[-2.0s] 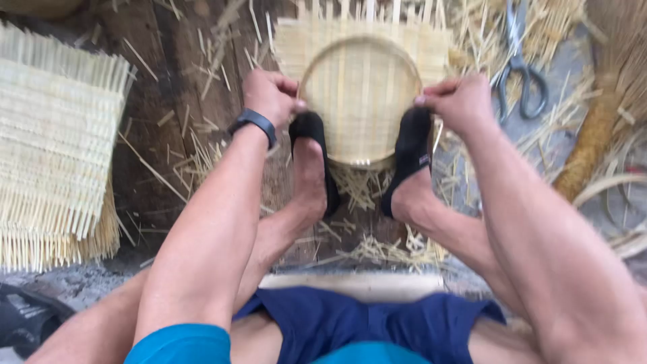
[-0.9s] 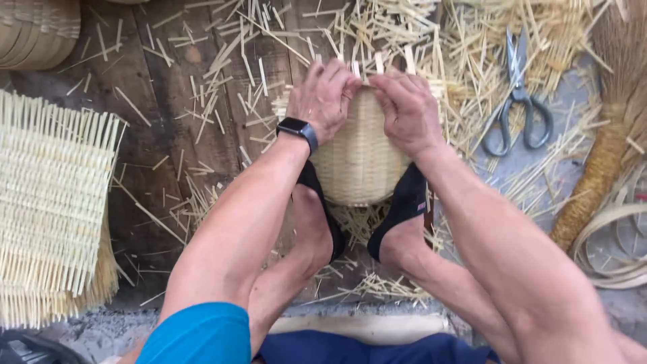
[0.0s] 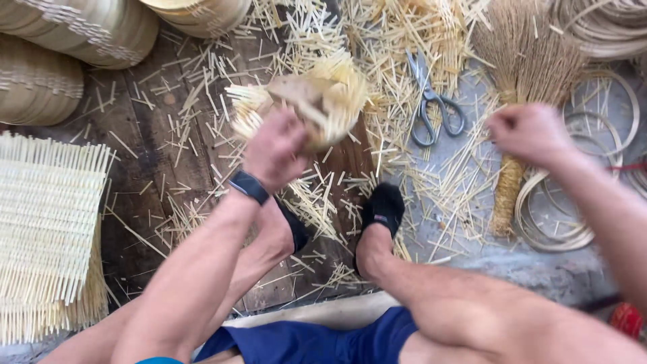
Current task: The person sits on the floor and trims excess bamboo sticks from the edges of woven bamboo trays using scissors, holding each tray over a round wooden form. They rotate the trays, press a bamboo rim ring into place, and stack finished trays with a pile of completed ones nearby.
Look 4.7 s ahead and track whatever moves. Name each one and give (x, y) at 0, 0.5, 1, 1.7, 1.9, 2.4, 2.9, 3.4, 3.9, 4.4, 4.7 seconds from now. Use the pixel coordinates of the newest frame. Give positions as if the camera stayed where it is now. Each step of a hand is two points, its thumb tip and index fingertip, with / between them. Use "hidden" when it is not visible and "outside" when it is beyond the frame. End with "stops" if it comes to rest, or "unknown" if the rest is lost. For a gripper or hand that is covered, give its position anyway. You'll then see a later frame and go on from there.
woven bamboo mat (tray body): (308, 101) (310, 143) (323, 143) (331, 144) (331, 146) (329, 152) (333, 150) (328, 148) (326, 147) (324, 150) (320, 152)
round wooden form: (300, 103) (310, 142) (323, 140) (333, 143) (334, 146) (332, 151) (336, 149) (332, 148) (330, 146) (327, 151) (321, 152)
large metal scissors: (429, 95) (429, 117) (420, 155) (382, 122) (384, 119) (380, 121) (390, 125) (383, 118) (377, 123) stops
left hand: (307, 144)/(305, 139) (324, 143)/(272, 112) (328, 156)/(316, 104) (330, 164)/(325, 112) (322, 167)/(337, 119) (316, 170)/(348, 139) (348, 174)/(322, 115) (350, 163)/(304, 123) (333, 169)/(329, 115) (320, 175)/(338, 123) (335, 179)/(340, 136)
right hand: (488, 125)/(491, 131) (429, 153)/(453, 129) (408, 172)/(423, 162) (390, 134)/(411, 129) (388, 130)/(412, 125) (397, 128)/(410, 128) (413, 127)/(425, 133) (389, 128)/(412, 120) (411, 126)/(417, 132) (398, 132)/(415, 127) (405, 129)/(416, 132)

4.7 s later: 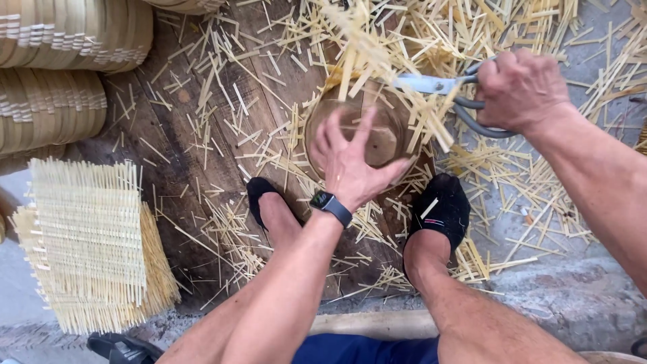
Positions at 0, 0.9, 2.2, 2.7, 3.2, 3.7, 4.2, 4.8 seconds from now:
woven bamboo mat (tray body): (364, 136) (361, 145) (408, 138) (425, 137) (386, 125) (379, 117) (378, 107) (339, 123)
round wooden form: (364, 138) (363, 144) (412, 138) (426, 135) (390, 123) (384, 113) (398, 110) (541, 100)
large metal scissors: (449, 87) (444, 82) (531, 12) stops
left hand: (384, 168)/(388, 116) (390, 165)/(355, 107) (394, 73)/(392, 79) (365, 129)/(356, 128) (358, 151)/(358, 156) (376, 157)/(377, 146) (340, 126)/(352, 90) (320, 107)/(306, 99)
right hand: (490, 83)/(509, 86) (481, 96)/(508, 83) (457, 104)/(463, 101) (482, 118)/(492, 117) (437, 139)/(444, 143) (428, 146)/(429, 129) (382, 155)/(434, 94) (502, 135)/(577, 78)

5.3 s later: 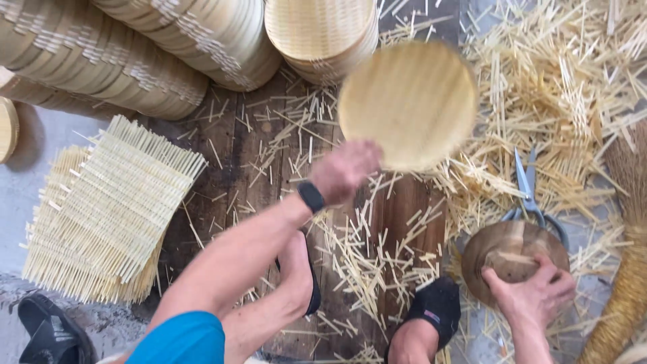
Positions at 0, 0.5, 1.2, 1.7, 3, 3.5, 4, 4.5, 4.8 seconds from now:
woven bamboo mat (tray body): (407, 106) (324, 2) (324, 10) outside hidden hidden hidden hidden hidden
round wooden form: (514, 263) (519, 265) (396, 205) (399, 206) (416, 177) hidden hidden hidden hidden
woven bamboo mat (tray body): (123, 197) (123, 197) (123, 197) (123, 197) (208, 167) (407, 214) (434, 204) (428, 215) (429, 214)
left hand: (368, 161)/(381, 158) (314, 54)/(327, 45) (353, 173)/(344, 154) (317, 47)/(331, 40) (245, 174)/(241, 146) (360, 208)/(338, 183) (355, 201)/(352, 189) (352, 207)/(342, 192) (332, 181)/(296, 154)
right hand: (488, 272)/(543, 258) (493, 275)/(548, 262) (433, 230)/(425, 228) (419, 261)/(423, 264) (454, 219)/(443, 227) (452, 231)/(457, 217) (557, 255)/(576, 251) outside outside

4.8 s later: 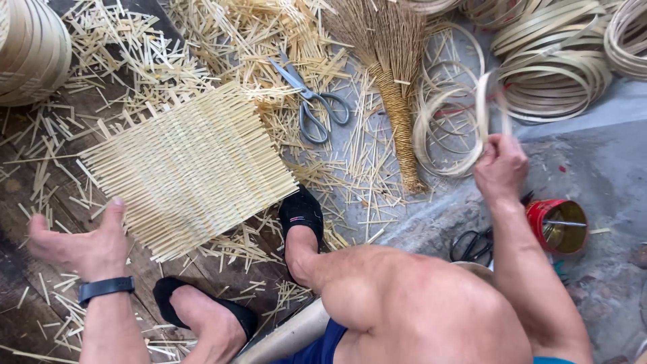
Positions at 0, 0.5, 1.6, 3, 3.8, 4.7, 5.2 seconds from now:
woven bamboo mat (tray body): (190, 170) (190, 170) (190, 170) (190, 170) (190, 170) (175, 184) (171, 176)
bamboo rim ring: (490, 119) (317, 164) (26, 261) (171, 192) (196, 192) (182, 194) (176, 183)
left hand: (113, 212)/(33, 218) (225, 129)/(263, 120) (58, 188)/(82, 201) (144, 198)/(146, 200) (176, 209)/(167, 206) (172, 153)/(163, 147) (186, 141)/(186, 140)
right hand: (489, 145)/(489, 142) (439, 80)/(431, 95) (183, 216)/(171, 208) (252, 155)/(249, 140) (258, 152)/(259, 143) (216, 250)/(194, 204) (204, 181)/(187, 158)

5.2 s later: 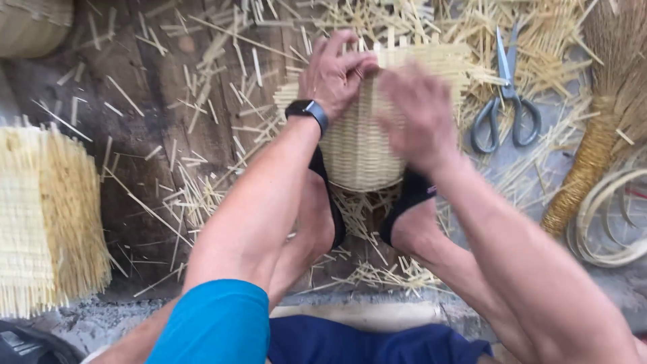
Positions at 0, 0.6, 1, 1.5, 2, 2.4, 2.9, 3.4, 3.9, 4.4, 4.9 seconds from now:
round wooden form: hidden hidden hidden hidden (354, 120) (352, 109) (360, 118) (371, 123) (365, 128) (364, 129) (363, 134)
large metal scissors: (508, 91) (508, 91) (508, 91) (508, 91) (481, 83) (472, 116) (443, 134) (424, 109) (435, 113) (431, 112) (419, 115)
woven bamboo mat (tray body): (369, 121) (379, 149) (371, 135) (381, 145) (403, 131) (417, 103) (416, 114) (441, 120) (443, 124) (430, 124) (422, 131)
bamboo rim ring: (366, 129) (366, 144) (361, 140) (368, 120) hidden hidden hidden hidden hidden hidden hidden
left hand: (372, 67)/(370, 65) (373, 65)/(355, 81) (342, 77)/(331, 105) (355, 70)/(339, 82) (343, 177)/(340, 158) (366, 140)/(367, 90) (382, 157)/(344, 81) (372, 163)/(372, 88) (374, 164)/(364, 88) (357, 156)/(365, 91) (336, 161)/(387, 119)
right hand: (370, 129)/(373, 94) (393, 78)/(405, 74) (405, 71)/(395, 99) (601, 76)/(603, 98) (474, 138)/(497, 122) (464, 162)/(474, 150) (439, 154)/(467, 136) (437, 125)/(466, 120) (460, 123)/(474, 130) (450, 121)/(471, 120) (444, 126)/(461, 120)

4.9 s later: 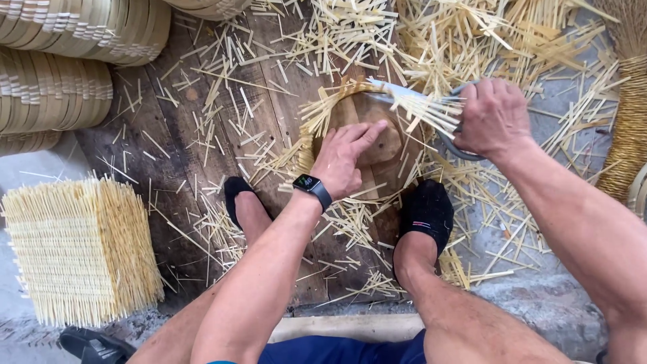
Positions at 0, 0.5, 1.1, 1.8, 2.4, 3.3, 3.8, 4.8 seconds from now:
round wooden form: (366, 140) (364, 144) (362, 147) (361, 145) (361, 149) (361, 150) (363, 156) (366, 150)
large metal scissors: (437, 107) (439, 108) (427, 103) (440, 109) (432, 105) (438, 109) (490, 87) (536, 33)
woven bamboo mat (tray body): (364, 140) (361, 142) (360, 145) (361, 143) (361, 149) (361, 150) (363, 156) (366, 150)
left hand: (347, 168)/(385, 121) (387, 178)/(385, 145) (390, 168)/(379, 132) (379, 165)/(360, 113) (373, 169)/(362, 112) (356, 180)/(389, 149) (364, 188)/(390, 153) (339, 110)/(317, 89)
right hand: (462, 114)/(480, 104) (471, 105)/(486, 105) (463, 103)/(471, 107) (467, 121)/(486, 115) (466, 110)/(482, 106) (466, 125)/(487, 116) (497, 115)/(525, 117) (508, 73)/(552, 67)

